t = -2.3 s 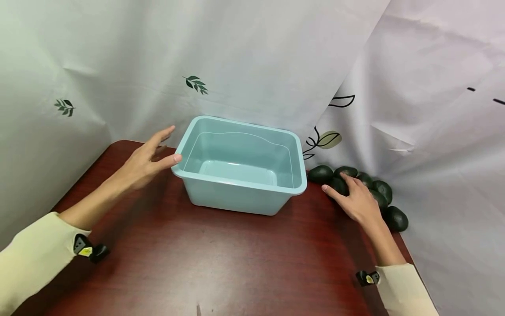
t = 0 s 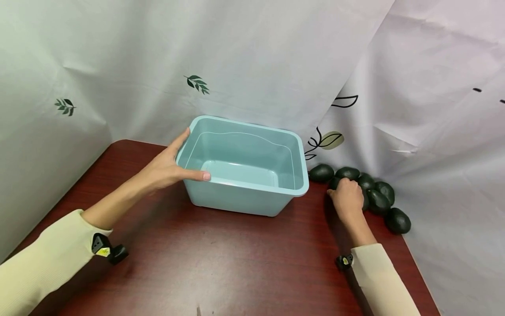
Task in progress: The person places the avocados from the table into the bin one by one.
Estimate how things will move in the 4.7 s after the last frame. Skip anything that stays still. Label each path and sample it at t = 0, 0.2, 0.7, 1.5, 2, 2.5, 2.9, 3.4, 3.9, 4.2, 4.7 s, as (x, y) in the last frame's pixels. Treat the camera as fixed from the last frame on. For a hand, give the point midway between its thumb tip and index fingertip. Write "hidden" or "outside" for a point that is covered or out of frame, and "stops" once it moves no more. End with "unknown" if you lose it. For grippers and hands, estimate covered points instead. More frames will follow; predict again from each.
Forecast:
dark green avocado: (338, 185) (337, 185) (337, 185) (335, 180) (332, 176) (331, 170) (331, 164) (333, 155) (325, 150) (323, 145) (315, 136)
right hand: (335, 190) (335, 191) (336, 186) (335, 180) (334, 176) (333, 169) (333, 163) (333, 155) (326, 149) (321, 144) (314, 135)

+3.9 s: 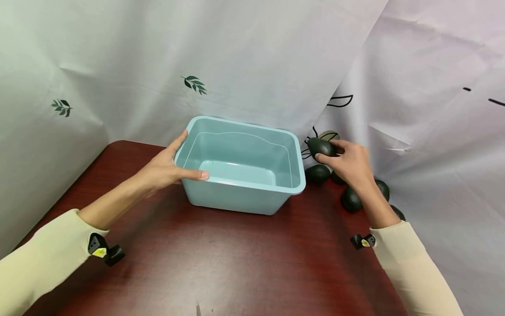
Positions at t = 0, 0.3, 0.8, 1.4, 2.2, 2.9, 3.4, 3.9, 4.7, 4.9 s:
dark green avocado: (321, 148) (319, 143) (311, 134) (296, 132) (280, 136) (262, 179) stops
right hand: (323, 148) (318, 143) (310, 135) (298, 131) (281, 136) (283, 137) (288, 139) (296, 140) (309, 145) (310, 147)

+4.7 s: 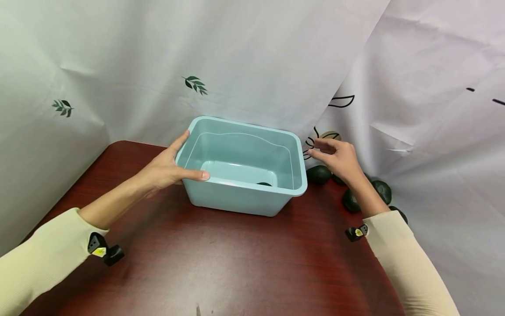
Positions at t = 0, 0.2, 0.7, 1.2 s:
right hand: (310, 146) (311, 148) (315, 154) (319, 158)

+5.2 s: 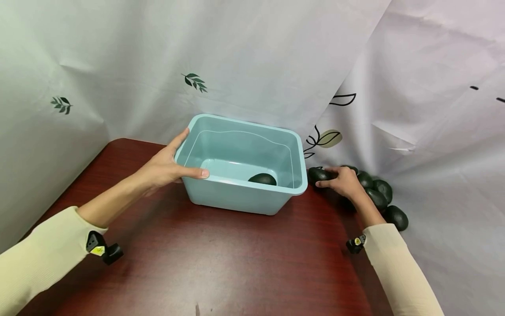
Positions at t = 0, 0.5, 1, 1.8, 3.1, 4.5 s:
dark green avocado: (320, 176) (322, 172) (323, 166) (321, 157) (319, 149) (318, 136)
right hand: (319, 176) (321, 172) (322, 167) (319, 158) (316, 150) (317, 136)

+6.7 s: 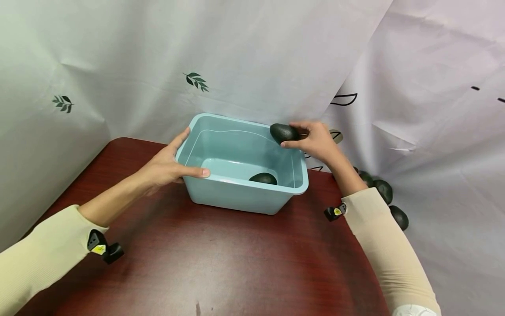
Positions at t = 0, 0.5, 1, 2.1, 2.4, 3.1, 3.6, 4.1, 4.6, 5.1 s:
dark green avocado: (285, 134) (256, 170) stops
right hand: (282, 134) (281, 134) (285, 133) (292, 136) (296, 137) (302, 141) (305, 146) (310, 152) (314, 158) (320, 161)

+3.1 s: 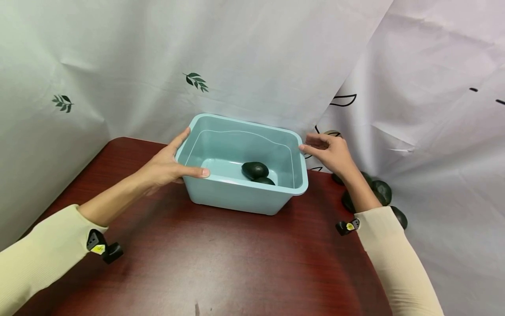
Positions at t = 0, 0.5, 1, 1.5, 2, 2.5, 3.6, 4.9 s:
right hand: (301, 141) (304, 146) (309, 153) (313, 158) (319, 161) (325, 166) (339, 174) (360, 187)

